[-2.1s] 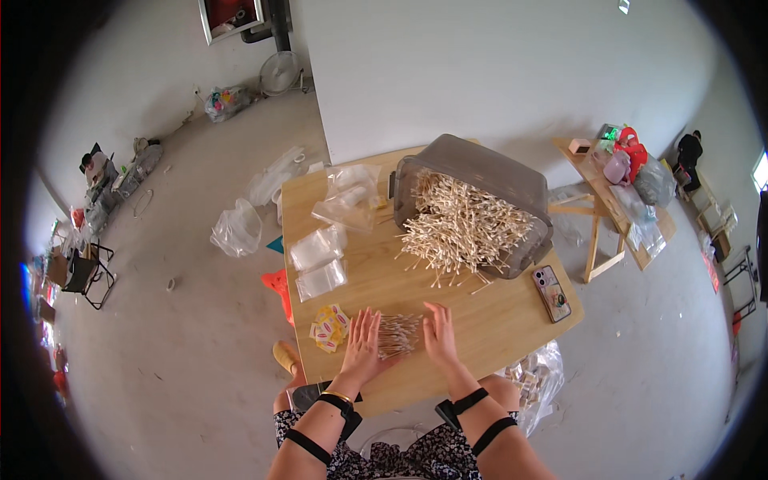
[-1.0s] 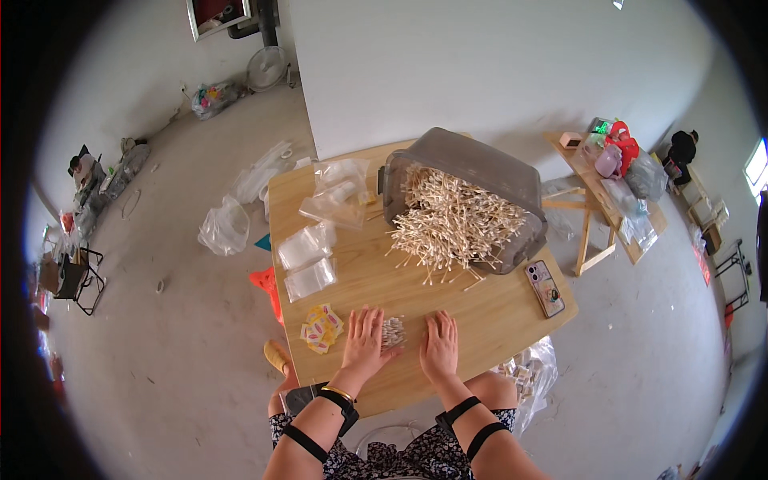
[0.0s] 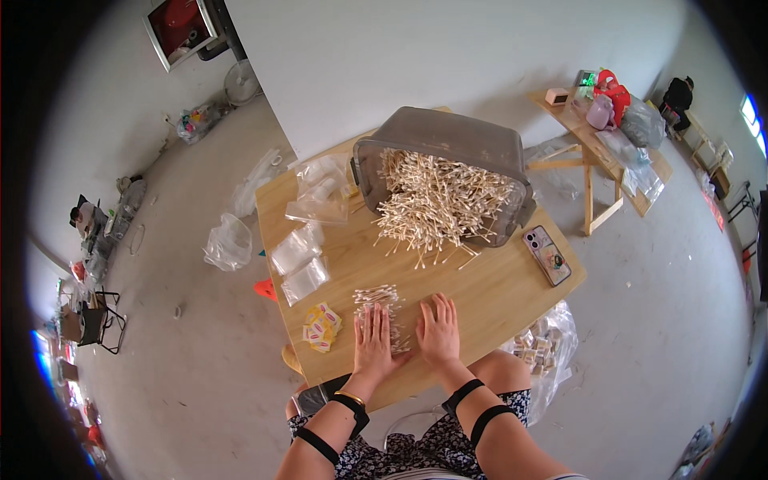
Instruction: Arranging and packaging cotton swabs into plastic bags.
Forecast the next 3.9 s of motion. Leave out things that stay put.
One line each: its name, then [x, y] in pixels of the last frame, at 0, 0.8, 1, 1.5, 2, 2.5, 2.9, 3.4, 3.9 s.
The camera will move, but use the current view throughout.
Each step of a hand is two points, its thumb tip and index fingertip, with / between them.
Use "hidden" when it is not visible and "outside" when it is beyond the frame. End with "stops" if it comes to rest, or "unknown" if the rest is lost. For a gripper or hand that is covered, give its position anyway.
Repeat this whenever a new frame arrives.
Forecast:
left hand: [412, 354]/[382, 310] [411, 360]/[383, 319] [412, 366]/[386, 327] [409, 347]/[376, 305] [413, 362]/[382, 320] [409, 364]/[380, 323] [403, 359]/[386, 325] [404, 356]/[377, 311] [415, 363]/[388, 327]
right hand: [422, 320]/[425, 301] [419, 319]/[423, 302] [420, 320]/[424, 302] [421, 320]/[424, 302] [420, 319]/[424, 301] [420, 319]/[424, 302] [393, 335]/[391, 317] [428, 332]/[431, 314] [425, 334]/[428, 314]

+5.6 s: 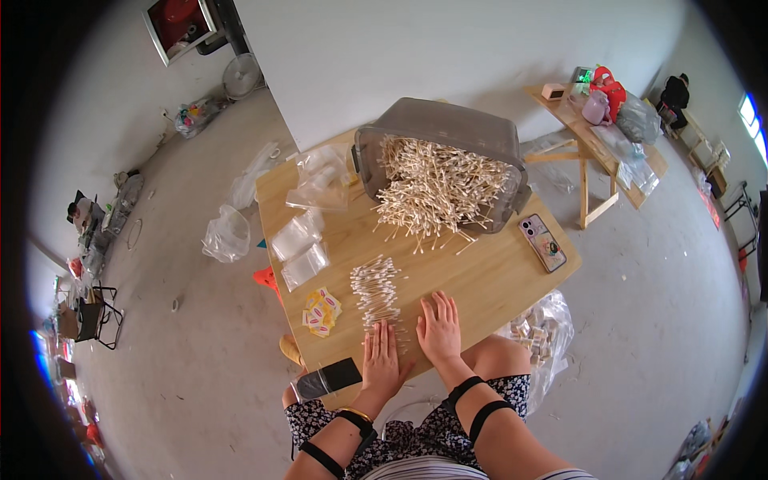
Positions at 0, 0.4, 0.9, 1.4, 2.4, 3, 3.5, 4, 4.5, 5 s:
small batch of cotton swabs: [377, 298] [375, 290] [374, 291] [376, 290] hidden [376, 292] [379, 298] [385, 307] [386, 315] [384, 313]
left hand: [413, 361]/[387, 326] [406, 336]/[378, 303] [406, 337]/[380, 306] [399, 327]/[377, 294] unknown

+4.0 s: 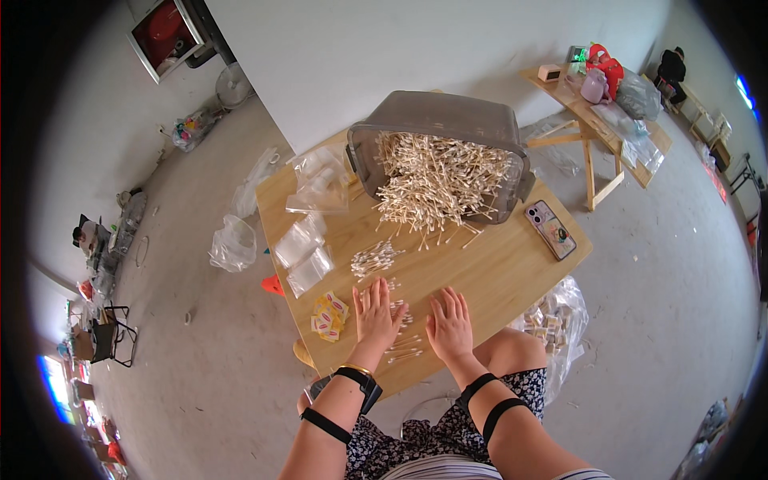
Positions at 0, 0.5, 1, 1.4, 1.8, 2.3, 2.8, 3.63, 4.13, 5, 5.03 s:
left hand: [405, 305]/[381, 280] [410, 323]/[385, 291] unknown

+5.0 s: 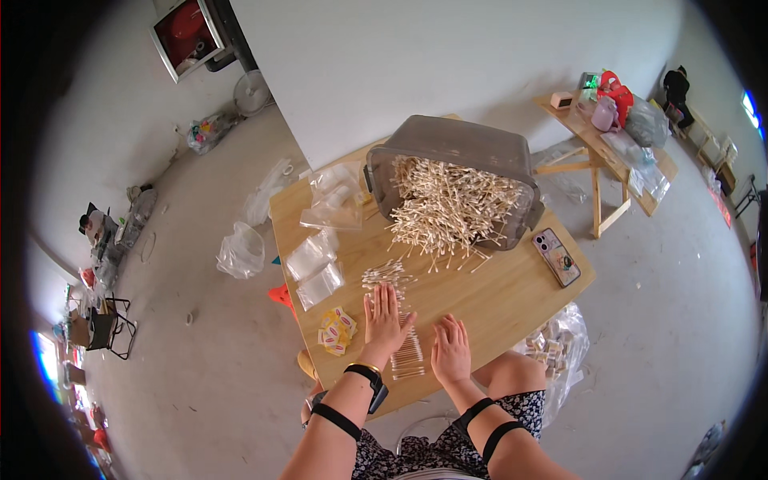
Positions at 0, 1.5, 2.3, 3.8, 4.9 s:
left hand: [416, 315]/[389, 287] [412, 309]/[388, 280] [405, 285]/[380, 263] unknown

